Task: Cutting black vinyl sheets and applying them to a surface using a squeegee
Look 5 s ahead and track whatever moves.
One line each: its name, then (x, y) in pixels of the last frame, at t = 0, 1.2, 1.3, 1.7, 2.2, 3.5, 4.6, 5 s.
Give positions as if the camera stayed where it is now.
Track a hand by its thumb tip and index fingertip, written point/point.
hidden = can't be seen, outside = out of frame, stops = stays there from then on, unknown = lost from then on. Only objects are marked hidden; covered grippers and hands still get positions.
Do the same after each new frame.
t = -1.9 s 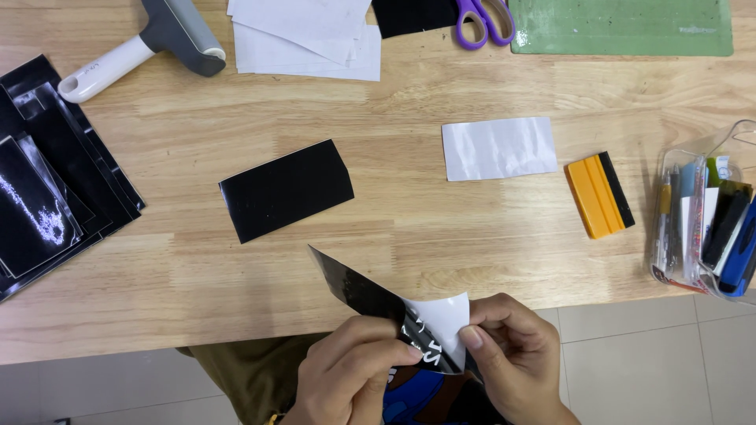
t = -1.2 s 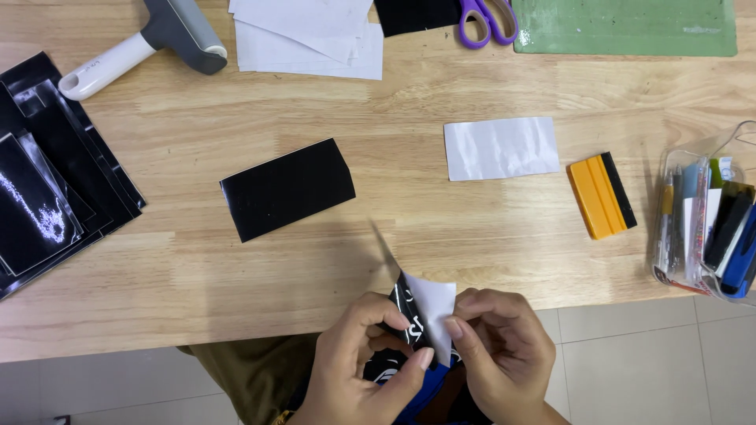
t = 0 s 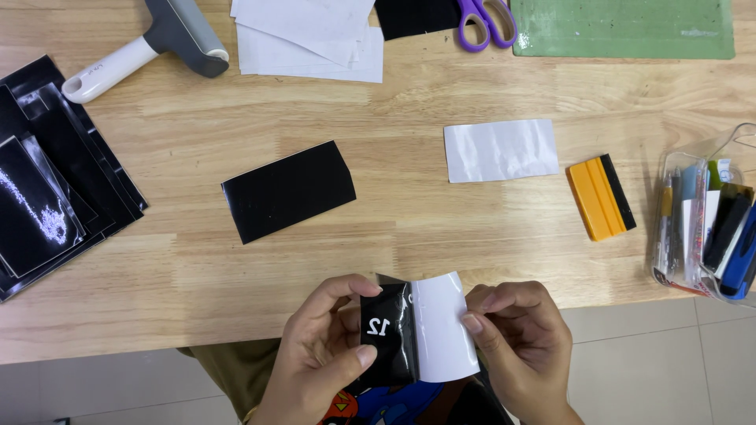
black vinyl decal with cut lettering: (389, 333) (375, 330) (375, 330) (365, 324) (360, 313) (344, 305) (328, 277) (381, 295)
curled white backing paper: (444, 327) (451, 325) (452, 325) (455, 317) (469, 302) (510, 288) (667, 71) (631, 93)
left hand: (372, 351)/(378, 296) (347, 337)/(364, 276) (346, 335)/(362, 275) (330, 331)/(342, 268) (320, 323)/(322, 262) (274, 322)/(272, 259) (305, 311)/(282, 247) (373, 334)/(346, 271)
right hand: (469, 316)/(489, 312) (483, 309)/(502, 311) (486, 307)/(504, 310) (498, 299)/(519, 301) (525, 287)/(547, 292) (603, 275)/(630, 280) (625, 111)/(621, 92) (398, 322)/(400, 309)

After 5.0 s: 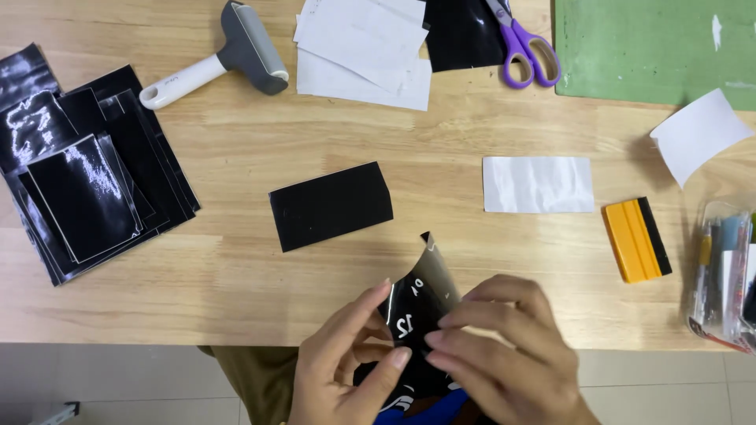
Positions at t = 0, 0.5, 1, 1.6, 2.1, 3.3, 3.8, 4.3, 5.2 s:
black vinyl decal with cut lettering: (419, 313) (452, 315) (436, 320) (436, 324) (445, 322) (452, 318) (454, 316) (455, 314) (485, 366)
left hand: (406, 351)/(386, 286) (408, 358)/(430, 345) (427, 358)/(451, 357) (436, 364)/(452, 352) (412, 354)/(436, 343) (427, 367)/(417, 364) (420, 362)/(427, 361) (404, 363)/(430, 361) (434, 378)/(406, 293)
right hand: (436, 341)/(439, 328) (442, 361)/(439, 356) (455, 357)/(439, 357) (458, 355)/(449, 365) (457, 358)/(446, 362) (468, 358)/(447, 367) (463, 354)/(451, 368) (466, 355)/(450, 366) (538, 340)/(531, 328)

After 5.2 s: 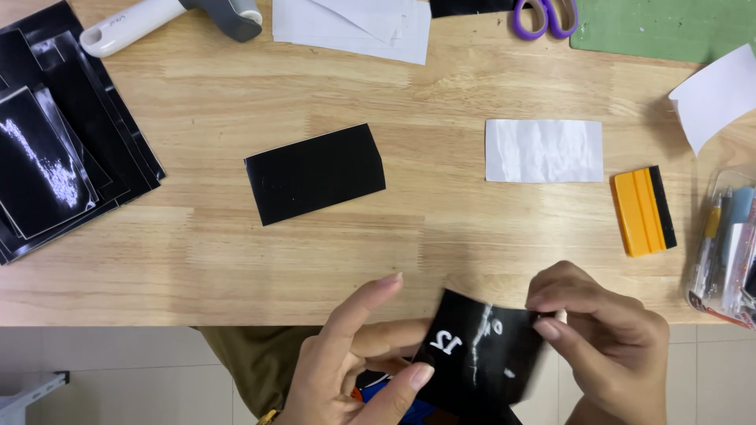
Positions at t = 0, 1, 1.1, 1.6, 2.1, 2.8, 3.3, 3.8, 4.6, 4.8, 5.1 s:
black vinyl decal with cut lettering: (484, 352) (431, 260) (433, 262) (425, 259) (434, 257) (430, 255) (428, 256) (429, 256) (431, 257) (429, 248) (430, 233)
thin curly white backing strip: hidden (463, 297) (464, 296) (453, 302) (442, 308) (442, 308) (442, 308) (442, 308) (451, 300) (463, 290) (464, 270)
left hand: (429, 367)/(398, 274) (416, 282)/(414, 270) (417, 281)/(416, 270) (420, 274)/(417, 265) (405, 273)/(418, 268) (404, 267)/(414, 251) (407, 264)/(411, 253) (409, 265)/(412, 252) (413, 272)/(412, 255) (414, 260)/(402, 257) (424, 272)/(411, 251)
right hand: (541, 321)/(533, 308) (481, 271)/(485, 265) (463, 273)/(467, 270) (437, 267)/(440, 267) (434, 268)/(436, 267) (435, 263)/(431, 268) (439, 264)/(439, 263) (435, 268)/(437, 268) (491, 289)/(496, 288) unknown

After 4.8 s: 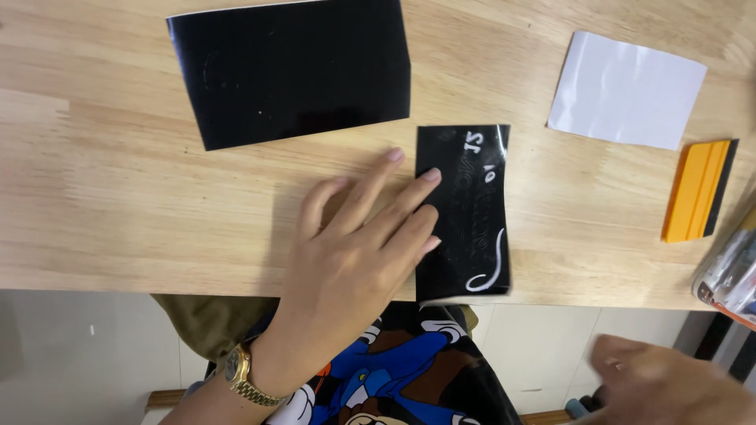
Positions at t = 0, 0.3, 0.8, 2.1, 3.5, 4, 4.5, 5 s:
black vinyl decal with cut lettering: (463, 214) (467, 193) (463, 187) (453, 218) (458, 215) (456, 215) stops
thin curly white backing strip: (495, 273) (498, 246) (490, 245) (471, 277) (479, 275) stops
left hand: (436, 225)/(424, 223) (451, 247)/(433, 213) (467, 253)/(430, 211) (446, 257)/(450, 224) (476, 230)/(485, 231) (475, 229)/(488, 229) (476, 228)/(485, 230) (469, 232)/(484, 229)

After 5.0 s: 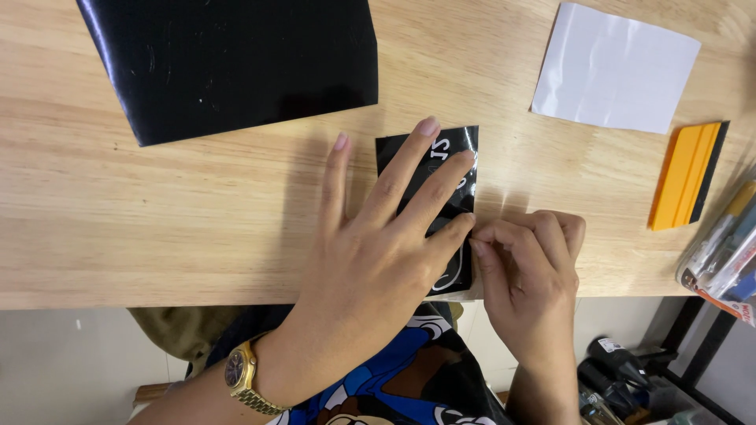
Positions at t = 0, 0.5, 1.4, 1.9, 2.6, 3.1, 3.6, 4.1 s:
black vinyl decal with cut lettering: (429, 210) (429, 210) (428, 214) (433, 221) (431, 222) (426, 222) (436, 227) (443, 231)
thin curly white backing strip: (457, 274) (457, 274) (459, 280) (455, 305) (510, 286) (598, 284) (569, 286) hidden
left hand: (447, 228)/(463, 224) (456, 228)/(463, 224) (446, 236)/(458, 229) (458, 225)/(464, 228) (470, 280)/(472, 225) (445, 293)/(469, 228) (444, 307)/(476, 236) (423, 312)/(485, 252)
right hand: (483, 235)/(481, 238) (483, 235)/(473, 235) (483, 306)/(478, 312) (448, 357)/(450, 369) (552, 281)/(538, 287) (618, 307)/(623, 301) (593, 302)/(600, 285) (582, 299)/(573, 284)

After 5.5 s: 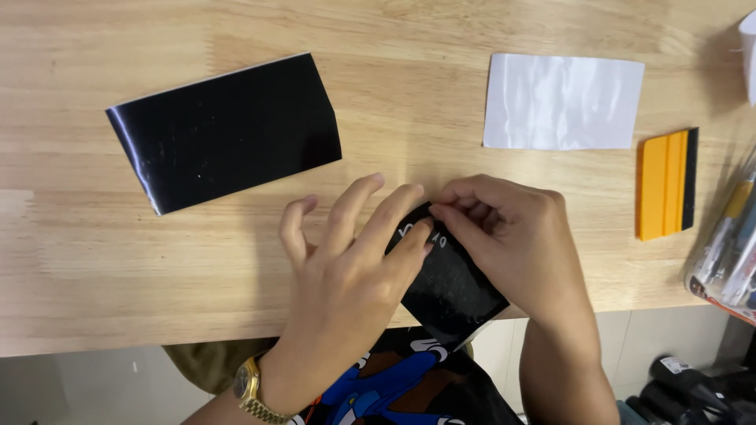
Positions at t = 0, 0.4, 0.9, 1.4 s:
black vinyl decal with cut lettering: (446, 274) (434, 267) (426, 264) (426, 262)
left hand: (423, 232)/(422, 233) (412, 218)/(419, 229) (405, 212)/(420, 224) (408, 210)/(419, 225)
right hand: (441, 210)/(439, 203) (447, 232)/(452, 233) (443, 230)/(445, 242) (451, 228)/(452, 244)

